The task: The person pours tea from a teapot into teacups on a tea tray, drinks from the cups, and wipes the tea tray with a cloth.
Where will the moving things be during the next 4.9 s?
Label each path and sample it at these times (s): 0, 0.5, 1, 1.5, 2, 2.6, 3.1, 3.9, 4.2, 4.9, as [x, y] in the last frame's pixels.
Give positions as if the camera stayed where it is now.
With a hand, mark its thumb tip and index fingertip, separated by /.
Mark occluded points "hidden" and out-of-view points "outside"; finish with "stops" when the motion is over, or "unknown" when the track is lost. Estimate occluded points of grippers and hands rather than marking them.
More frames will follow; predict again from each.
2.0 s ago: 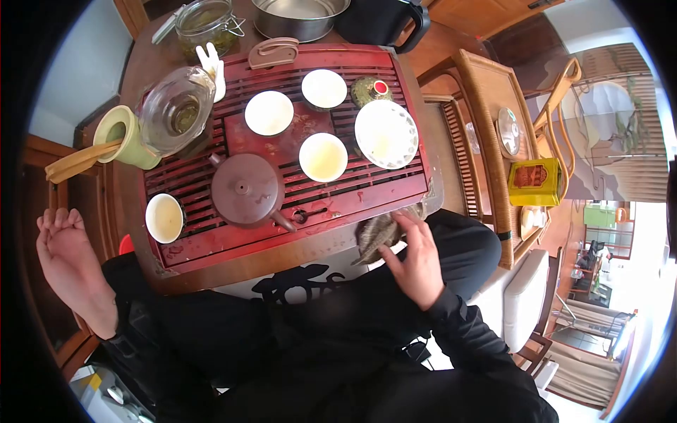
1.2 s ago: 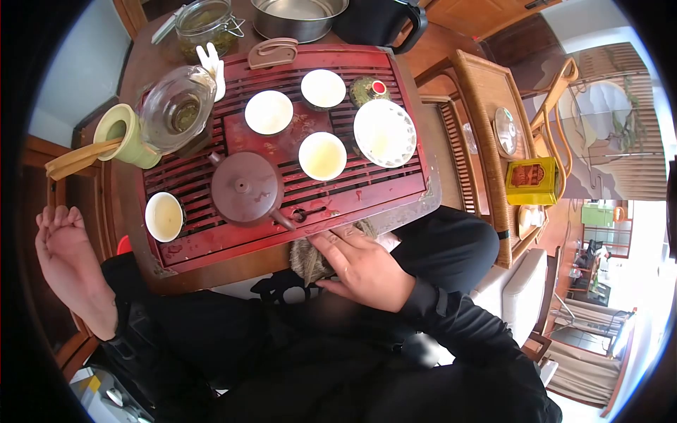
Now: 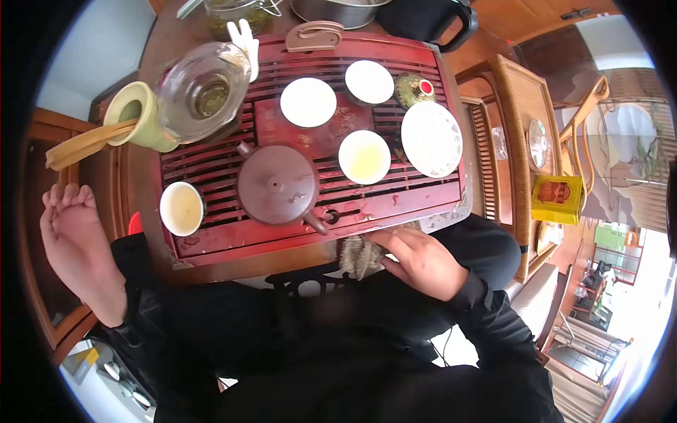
brown cloth: [363, 255] [384, 251] [410, 248] [377, 270] [335, 295] [329, 290] [298, 310] [130, 316] [138, 312] [136, 316]
left hand: [55, 204]/[53, 202] [48, 210]/[49, 207] [101, 313]/[101, 323] [355, 326]/[333, 276] [334, 315]/[337, 266] [346, 323]/[333, 277] [295, 332]/[288, 313] [115, 312]/[116, 309] [118, 311]/[125, 308] [119, 315]/[125, 314]
right hand: [387, 263]/[369, 236] [397, 268]/[380, 250] [410, 259]/[429, 237] [385, 282]/[408, 241] [345, 301]/[346, 283] [342, 301]/[346, 280] [340, 317]/[331, 301] [335, 301]/[326, 285] stops

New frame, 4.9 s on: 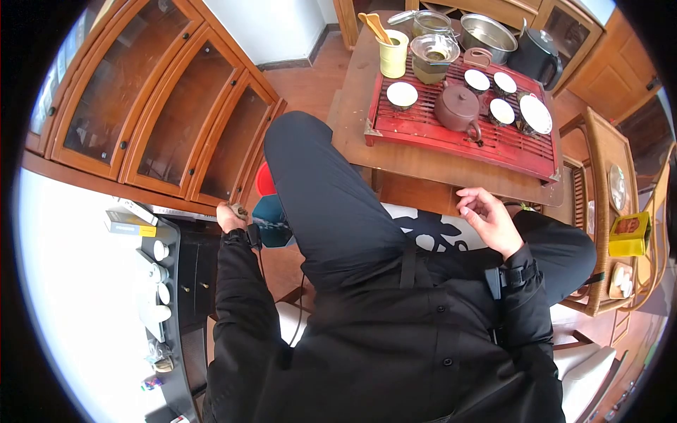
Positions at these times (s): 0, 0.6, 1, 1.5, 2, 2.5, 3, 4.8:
left hand: [224, 200]/[231, 202] [234, 191]/[237, 193] [229, 200]/[233, 196] [217, 199]/[230, 204] [225, 211]/[230, 218] [227, 207]/[230, 213] [221, 202]/[231, 202] [235, 198]/[238, 190]

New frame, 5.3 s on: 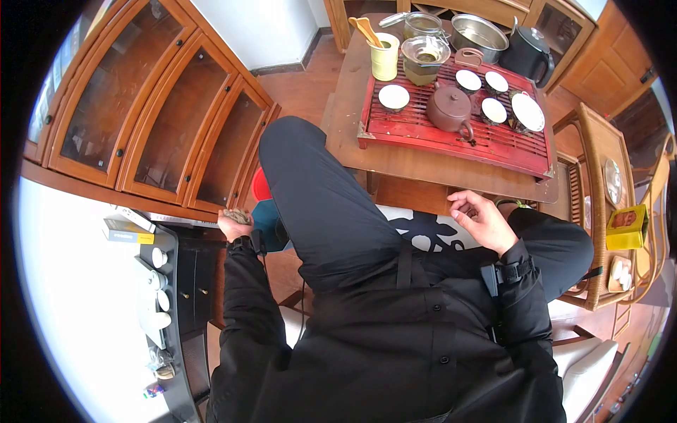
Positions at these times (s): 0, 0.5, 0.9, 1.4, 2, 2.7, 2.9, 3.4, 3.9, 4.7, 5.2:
brown cloth: [238, 217] [239, 218] [238, 218] [234, 214] [230, 218] [235, 218] [235, 221] [238, 223] [239, 225] [242, 213] [251, 103]
left hand: [220, 209]/[229, 214] [224, 209]/[228, 219] [223, 209]/[227, 218] [222, 212]/[226, 204] [221, 214]/[222, 214] [225, 209]/[225, 208] [214, 213]/[227, 213] [220, 217]/[228, 216] [221, 217]/[227, 214] [229, 205]/[232, 203] [245, 93]/[236, 83]

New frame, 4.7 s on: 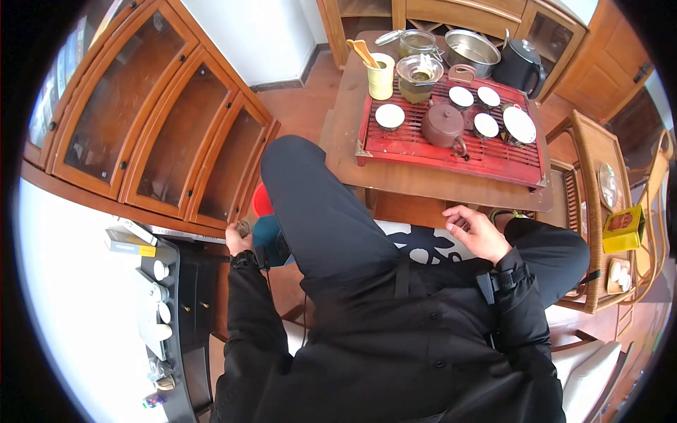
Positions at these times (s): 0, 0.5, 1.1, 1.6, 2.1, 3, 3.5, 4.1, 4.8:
brown cloth: [243, 228] [254, 122] [355, 99] [365, 68] [359, 80] hidden hidden hidden [349, 78]
left hand: [230, 220]/[234, 219] [248, 112]/[239, 102] [355, 79]/[345, 60] [365, 87]/[362, 67] [369, 96]/[357, 79] [357, 109]/[358, 95] [355, 111]/[356, 95] [358, 98]/[359, 79] [358, 102]/[356, 84]
right hand: [449, 228]/[446, 215] [449, 228]/[447, 216] [446, 258]/[444, 249] [559, 88]/[548, 95] [555, 93]/[546, 92] [517, 109]/[519, 100] [514, 105]/[514, 100] [524, 98]/[527, 89] [449, 116]/[449, 103]

